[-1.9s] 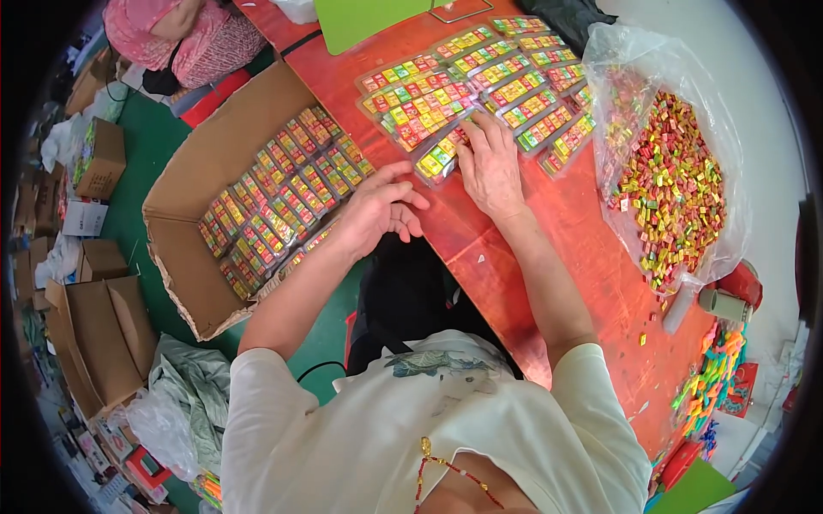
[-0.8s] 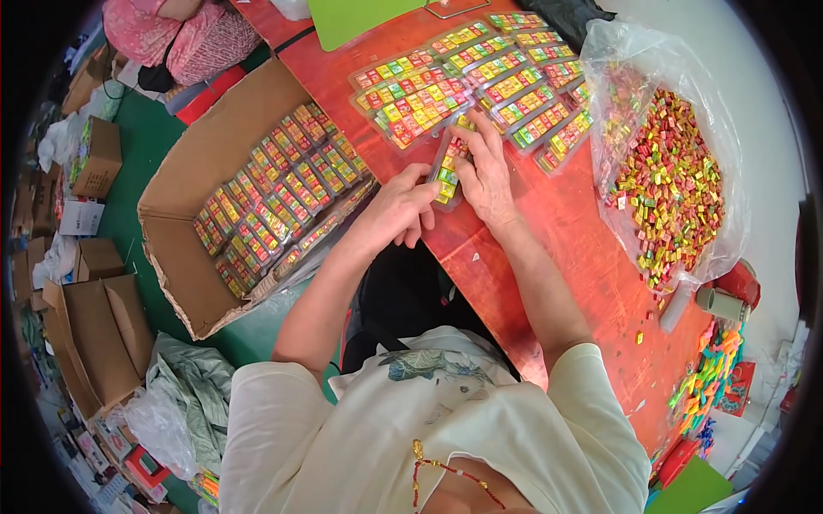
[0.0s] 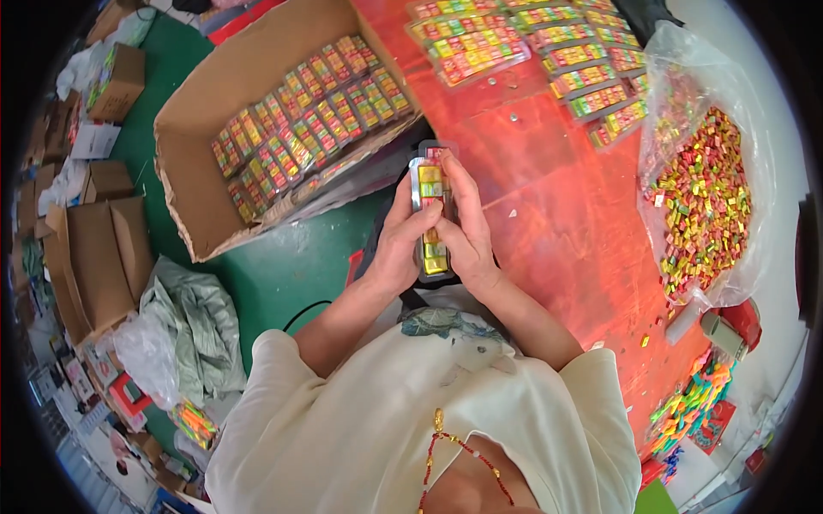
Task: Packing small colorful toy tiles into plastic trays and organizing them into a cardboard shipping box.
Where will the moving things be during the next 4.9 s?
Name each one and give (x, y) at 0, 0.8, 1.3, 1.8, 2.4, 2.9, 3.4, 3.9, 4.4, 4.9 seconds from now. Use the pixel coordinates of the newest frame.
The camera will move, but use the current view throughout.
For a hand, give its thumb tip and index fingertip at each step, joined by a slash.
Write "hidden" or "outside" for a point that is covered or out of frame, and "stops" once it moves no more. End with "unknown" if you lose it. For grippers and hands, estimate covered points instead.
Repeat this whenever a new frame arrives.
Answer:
stack of clear trays of colorful tiles: (432, 213) (390, 281) (228, 103) (267, 105) (284, 97) stops
stack of clear trays of colorful tiles: (482, 60) (482, 60) (482, 60) (482, 60) (482, 60) (482, 60) (482, 60) (473, 78) (457, 155) (427, 202)
left hand: (430, 200)/(427, 164) (420, 296)/(429, 260) (268, 115)/(273, 114) (285, 108)/(275, 108) (295, 104)/(289, 105) (295, 104)/(284, 104) (396, 83)/(403, 68) (432, 84)/(438, 86) (437, 155)/(427, 132) (441, 205)/(431, 175)
right hand: (439, 217)/(442, 161) (406, 247)/(398, 236) (459, 178)/(464, 138) (459, 186)/(464, 149) (460, 189)/(468, 153) (456, 184)/(458, 150) (489, 47)/(504, 24) (490, 69)/(493, 50) (461, 142)/(460, 118) (434, 173)/(431, 132)

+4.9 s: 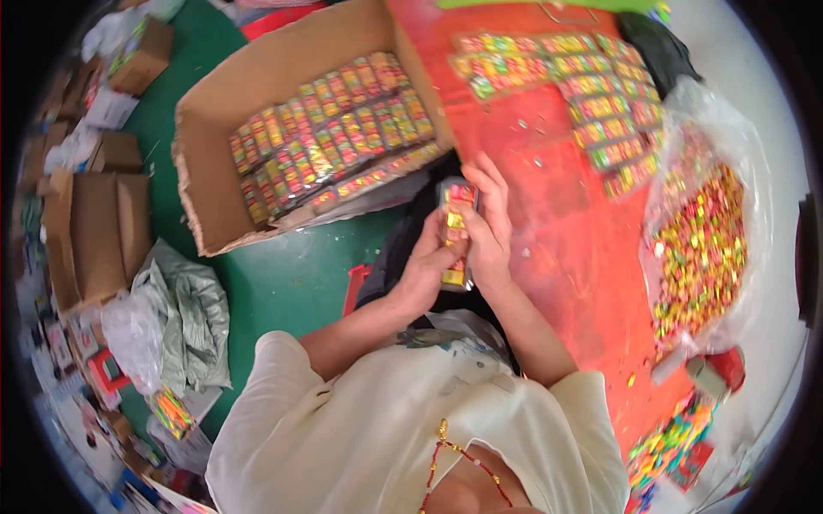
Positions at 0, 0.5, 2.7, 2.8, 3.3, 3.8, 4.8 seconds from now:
stack of clear trays of colorful tiles: (455, 234) (295, 116) (292, 121) (298, 118) (293, 112) stops
stack of clear trays of colorful tiles: (504, 81) (504, 81) (504, 81) (504, 81) (511, 83) (508, 87) (468, 169)
left hand: (465, 237)/(457, 205) (298, 113)/(302, 112) (281, 124)/(275, 126) (286, 112)/(276, 110) (437, 86)/(440, 66) (476, 100)/(464, 87) (466, 167)/(457, 129)
right hand: (466, 206)/(468, 167) (495, 177)/(501, 146) (484, 178)/(489, 145) (501, 163)/(511, 131) (520, 84)/(525, 66) (519, 85)/(526, 70) (473, 143)/(474, 120)

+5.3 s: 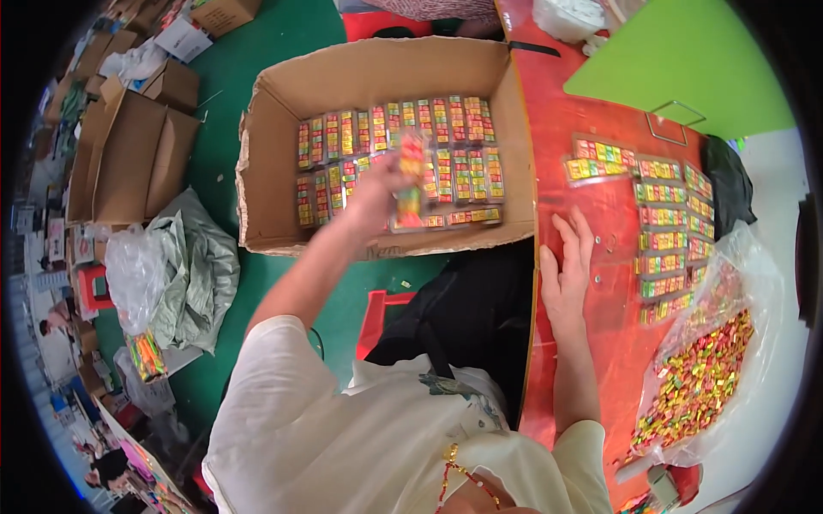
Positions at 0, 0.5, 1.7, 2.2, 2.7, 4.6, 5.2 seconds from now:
stack of clear trays of colorful tiles: (410, 180) (429, 167) (476, 220) (478, 217) (473, 222) (478, 216) (478, 216)
stack of clear trays of colorful tiles: (599, 161) (599, 161) (599, 161) (599, 161) (599, 161) (500, 315) (420, 209)
left hand: (413, 180)/(415, 155) (434, 162)/(435, 150) (480, 224)/(483, 215) (482, 223)/(483, 214) (441, 223)/(440, 221) (503, 324)/(509, 313) (411, 219)/(413, 208)
right hand: (541, 249)/(554, 218) (532, 253)/(541, 220) (528, 260)/(536, 228) unknown

